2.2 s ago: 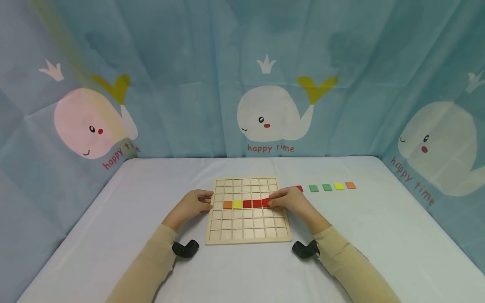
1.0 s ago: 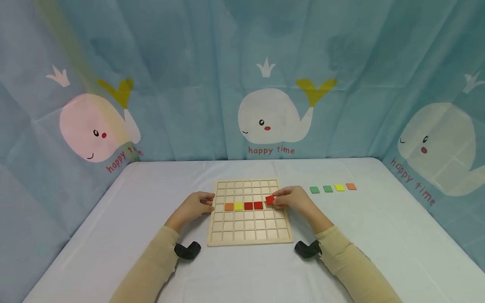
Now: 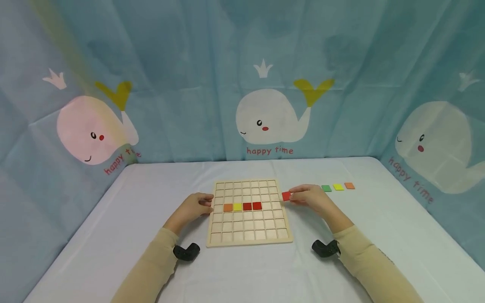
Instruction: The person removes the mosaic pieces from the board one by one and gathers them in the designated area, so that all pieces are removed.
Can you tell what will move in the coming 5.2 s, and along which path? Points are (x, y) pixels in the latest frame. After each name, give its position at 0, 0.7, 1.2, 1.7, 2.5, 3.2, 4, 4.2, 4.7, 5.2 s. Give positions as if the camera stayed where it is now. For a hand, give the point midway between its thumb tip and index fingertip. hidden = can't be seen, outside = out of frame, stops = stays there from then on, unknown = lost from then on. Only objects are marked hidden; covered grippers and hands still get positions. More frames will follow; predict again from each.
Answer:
red square tile: (286, 196) (300, 200) stops
right hand: (285, 195) (299, 200) (301, 201) (303, 202) (303, 203) (304, 202) (286, 198) (279, 199) (270, 200) (262, 203)

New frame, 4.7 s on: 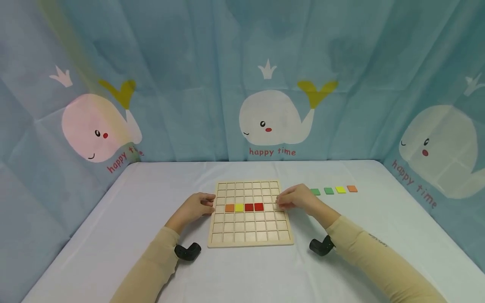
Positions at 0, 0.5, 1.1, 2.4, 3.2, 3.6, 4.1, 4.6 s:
red square tile: (258, 207) (258, 207) (258, 207) (259, 207) (258, 206) (260, 205) (266, 202) (269, 197)
right hand: (272, 201) (264, 204) (259, 206) (257, 206) (255, 203) (256, 203) (264, 200) (267, 195)

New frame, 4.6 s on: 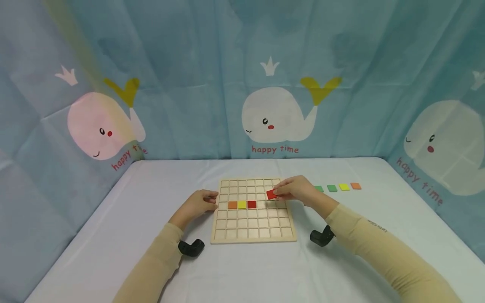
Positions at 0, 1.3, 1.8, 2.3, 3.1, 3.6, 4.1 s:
red square tile: (271, 194) (300, 196) (312, 196) (322, 199) stops
right hand: (269, 192) (298, 193) (310, 194) (320, 197) (324, 198) (324, 198) (323, 191)

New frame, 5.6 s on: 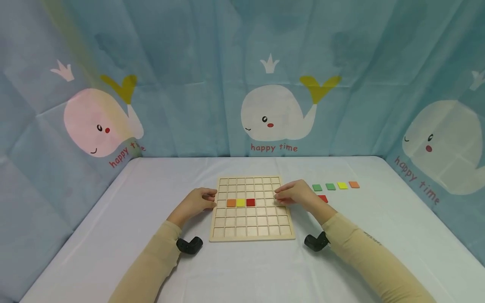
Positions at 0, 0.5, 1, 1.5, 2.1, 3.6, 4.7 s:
red square tile: (250, 202) (250, 202) (250, 202) (250, 202) (251, 203) (253, 202) (287, 199)
right hand: (271, 195) (260, 196) (252, 196) (250, 200) (248, 202) (247, 200) (283, 196)

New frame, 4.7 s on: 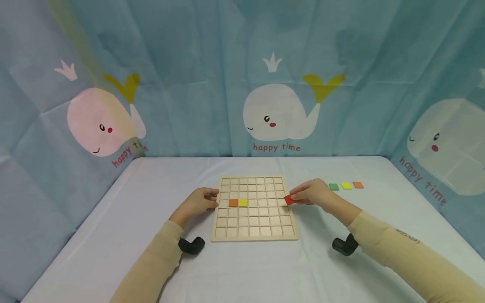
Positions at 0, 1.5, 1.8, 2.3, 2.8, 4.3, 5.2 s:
red square tile: (289, 199) (331, 195) (337, 195) stops
right hand: (286, 196) (330, 192) (340, 190) (343, 194) (345, 195) (331, 179) (263, 188)

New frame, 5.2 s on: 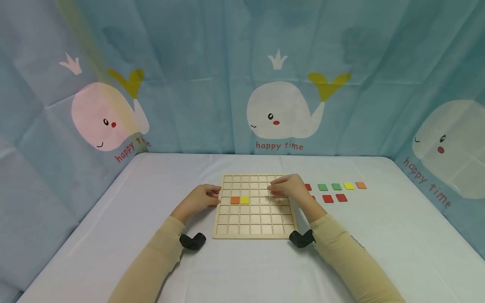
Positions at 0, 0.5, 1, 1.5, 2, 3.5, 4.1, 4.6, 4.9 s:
yellow square tile: (245, 200) (245, 200) (245, 200) (245, 200) (245, 200) (245, 200) (249, 199) (263, 197) (269, 197)
right hand: (265, 186) (247, 191) (243, 198) (243, 201) (242, 200) (241, 198) (246, 197) (260, 195) (267, 194)

